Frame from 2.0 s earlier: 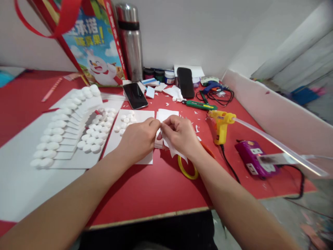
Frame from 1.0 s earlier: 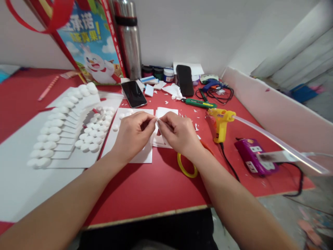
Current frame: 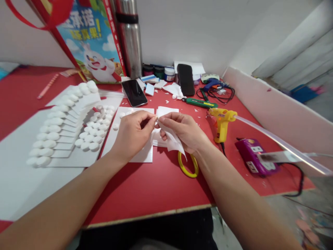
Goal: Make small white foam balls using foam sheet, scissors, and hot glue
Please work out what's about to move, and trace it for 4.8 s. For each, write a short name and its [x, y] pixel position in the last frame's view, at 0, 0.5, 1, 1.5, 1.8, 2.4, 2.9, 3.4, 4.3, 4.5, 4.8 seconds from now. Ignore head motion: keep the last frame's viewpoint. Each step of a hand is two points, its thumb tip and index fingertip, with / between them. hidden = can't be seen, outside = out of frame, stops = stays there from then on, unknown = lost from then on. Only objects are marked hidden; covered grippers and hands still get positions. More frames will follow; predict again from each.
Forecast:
white tissue-like foam strip: [172, 139] [173, 138] [173, 139] [174, 140] [174, 142] [174, 142] [167, 139] [163, 129] [166, 135] [169, 137] [165, 123]
left hand: [156, 118]/[159, 123] [158, 118]/[160, 125] [160, 121]/[163, 125] [160, 122]/[166, 121] [161, 119]/[165, 123] [159, 120]/[161, 119] [158, 121]/[163, 119] [166, 121]/[166, 122] [161, 120]/[166, 122] stops

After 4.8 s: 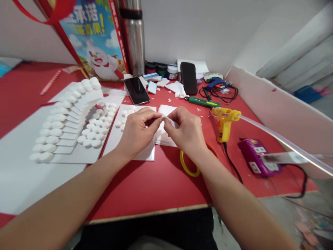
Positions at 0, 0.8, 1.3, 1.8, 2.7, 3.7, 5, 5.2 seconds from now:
white tissue-like foam strip: [168, 122] [178, 137] [178, 138] [169, 141] [169, 119] [169, 123] [179, 132] [179, 133]
right hand: [163, 120]/[169, 123] [164, 116]/[164, 118] [158, 118]/[167, 122] [162, 118]/[164, 123] [159, 119]/[167, 117] [161, 114]/[166, 121] [177, 98]/[170, 116] [169, 110]/[165, 120]

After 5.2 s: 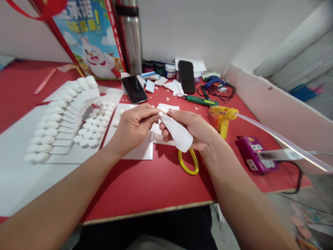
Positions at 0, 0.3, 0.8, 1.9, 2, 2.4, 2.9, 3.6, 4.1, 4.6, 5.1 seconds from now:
white tissue-like foam strip: [176, 131] [176, 131] [173, 131] [173, 131] [171, 133] [170, 133] [168, 130] [170, 129] [171, 128] [172, 121] [170, 122]
left hand: [160, 116]/[167, 119] [163, 117]/[167, 121] [161, 117]/[166, 121] [161, 117]/[165, 121] [161, 116]/[165, 119] [161, 117]/[169, 117] [161, 115]/[167, 116] [162, 115]/[171, 113] [161, 116]/[166, 117] [163, 116]/[165, 115] [163, 113]/[163, 114]
right hand: [166, 109]/[163, 118] [166, 112]/[167, 118] [157, 119]/[167, 118] [159, 116]/[165, 120] [157, 115]/[164, 119] [162, 113]/[163, 120] [157, 113]/[162, 118] [160, 112]/[164, 120] [172, 96]/[168, 116] [167, 109]/[167, 115] [163, 113]/[167, 116]

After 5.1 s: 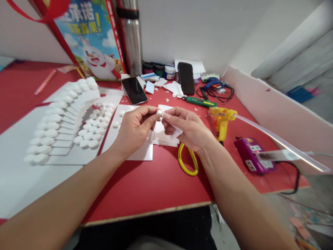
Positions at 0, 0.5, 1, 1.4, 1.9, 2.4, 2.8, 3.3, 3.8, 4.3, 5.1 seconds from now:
white tissue-like foam strip: [170, 123] [168, 117] [165, 115] [165, 117] [172, 130] [165, 115] [168, 117] [170, 118] [166, 120] [171, 121] [163, 115]
left hand: [164, 114]/[164, 115] [162, 114]/[164, 113] [163, 117]/[169, 113] [166, 118]/[170, 118] [161, 118]/[170, 119] [162, 115]/[168, 116] [162, 115]/[166, 115] [165, 118]/[170, 115] [161, 115]/[166, 114] stops
right hand: [163, 115]/[167, 117] [159, 111]/[166, 119] [161, 111]/[167, 117] [159, 115]/[166, 120] [170, 107]/[163, 118] [162, 114]/[164, 114] [162, 114]/[166, 120] [163, 115]/[167, 121] [165, 107]/[167, 116] [166, 110]/[167, 117] [161, 114]/[168, 119]

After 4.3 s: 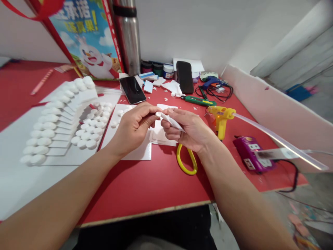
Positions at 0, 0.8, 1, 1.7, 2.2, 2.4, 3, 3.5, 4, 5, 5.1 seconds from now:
white tissue-like foam strip: [169, 120] [161, 114] [161, 114] [161, 115] [161, 116] [160, 115] [161, 116] [161, 115] [168, 120] [162, 115] [161, 114]
right hand: [164, 109]/[165, 116] [159, 113]/[167, 118] [161, 114]/[164, 119] [157, 116]/[163, 121] [157, 116]/[165, 121] [158, 116]/[165, 121] [160, 114]/[163, 119] [160, 113]/[164, 118] [163, 109]/[165, 117] [160, 117]/[165, 122] [157, 116]/[163, 122]

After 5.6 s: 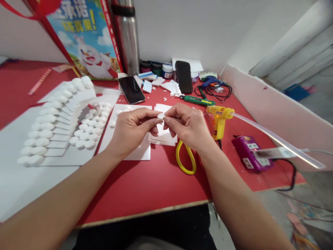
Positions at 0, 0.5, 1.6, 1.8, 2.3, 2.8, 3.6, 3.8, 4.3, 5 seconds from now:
white tissue-like foam strip: [161, 117] [164, 116] [163, 119] [163, 118] [157, 123] [155, 118] [159, 124] [158, 122] [157, 119] [160, 120]
left hand: [164, 119]/[166, 117] [165, 116]/[164, 115] [164, 118]/[163, 115] [164, 118]/[163, 115] [156, 132]/[164, 128] [158, 130]/[159, 126] [159, 124]/[156, 123] [159, 122]/[157, 124] [162, 119]/[160, 121] [157, 120]/[159, 120]
right hand: [162, 117]/[165, 122] [158, 116]/[162, 119] [159, 118]/[163, 124] [164, 105]/[164, 121] [188, 85]/[173, 113] [157, 124]/[161, 121] [168, 105]/[168, 111] [152, 125]/[159, 124] [155, 119]/[161, 129] [160, 111]/[159, 122]

